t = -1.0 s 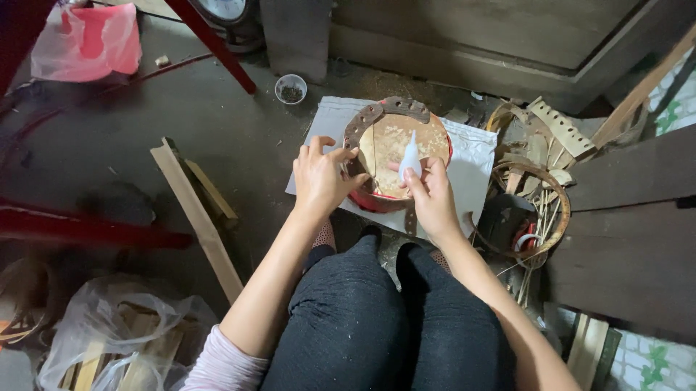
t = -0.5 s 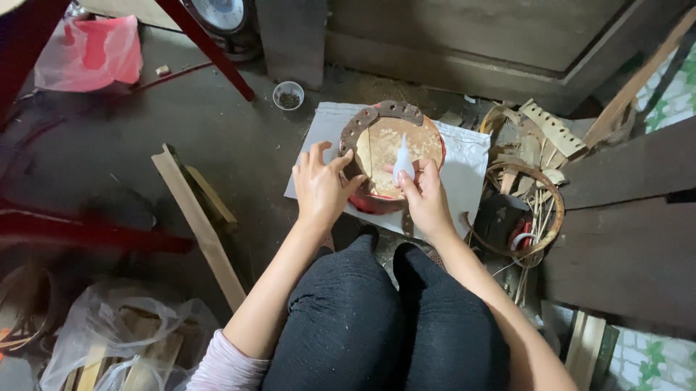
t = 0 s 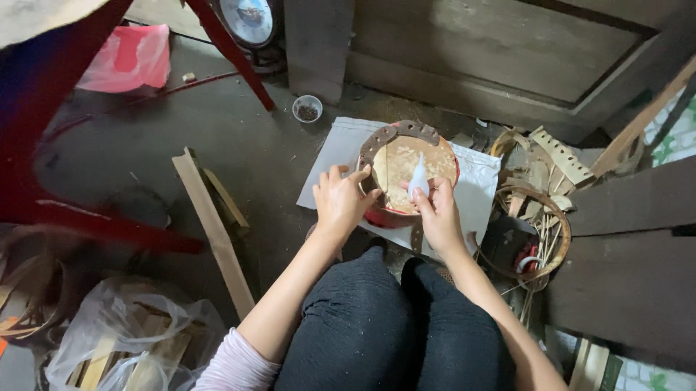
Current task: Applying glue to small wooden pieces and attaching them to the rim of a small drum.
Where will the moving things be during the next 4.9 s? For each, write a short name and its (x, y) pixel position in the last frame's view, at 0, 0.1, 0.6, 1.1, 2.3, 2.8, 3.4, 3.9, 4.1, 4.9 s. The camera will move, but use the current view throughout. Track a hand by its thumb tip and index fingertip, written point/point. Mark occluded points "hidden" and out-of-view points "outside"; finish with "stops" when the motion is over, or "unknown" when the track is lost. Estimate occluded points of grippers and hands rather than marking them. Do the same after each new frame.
small white glue bottle: (419, 180) (418, 179) (418, 172) (420, 171) (417, 174) (420, 175) (425, 179) (423, 197) (417, 207) (405, 205)
left hand: (378, 195)/(368, 169) (378, 194)/(368, 169) (382, 187)/(369, 166) (382, 187)/(370, 167) (380, 188)/(370, 165) (384, 189)/(371, 167) (366, 190)/(383, 182) (363, 195)/(380, 185) (362, 197)/(375, 186) (357, 198)/(373, 189)
right hand: (414, 188)/(420, 186) (413, 187)/(419, 185) (415, 182)/(422, 180) (418, 182)/(424, 179) (417, 184)/(425, 180) (416, 183)/(422, 181) (421, 188)/(428, 185) (422, 206)/(431, 200) (420, 212)/(425, 207) (408, 210)/(412, 201)

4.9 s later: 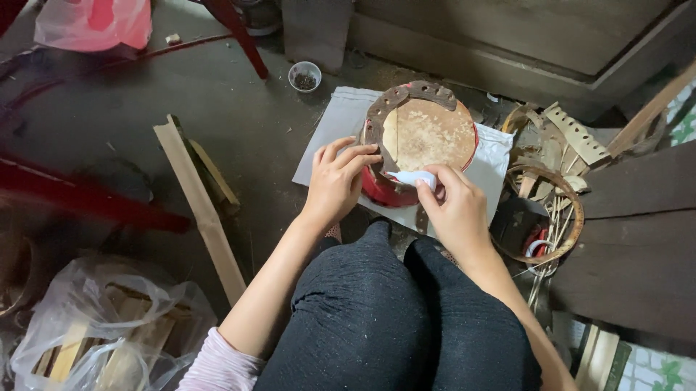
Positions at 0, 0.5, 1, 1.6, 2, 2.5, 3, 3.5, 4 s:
small white glue bottle: (415, 178) (423, 183) (419, 183) (415, 173) (411, 173) (404, 171) (414, 170) (438, 170) (449, 170)
left hand: (359, 171)/(378, 159) (378, 172)/(376, 160) (381, 165)/(375, 159) (376, 163)/(371, 160) (375, 161)/(373, 158) (374, 161)/(373, 158) (372, 161)/(374, 157) (373, 160)/(374, 158) (378, 161)/(380, 148)
right hand: (419, 183)/(423, 173) (429, 190)/(433, 182) (424, 190)/(428, 182) (421, 180)/(426, 170) (415, 177)/(417, 168) (407, 173)/(407, 163) (418, 176)/(425, 165) (443, 177)/(445, 169) (451, 177)/(454, 170)

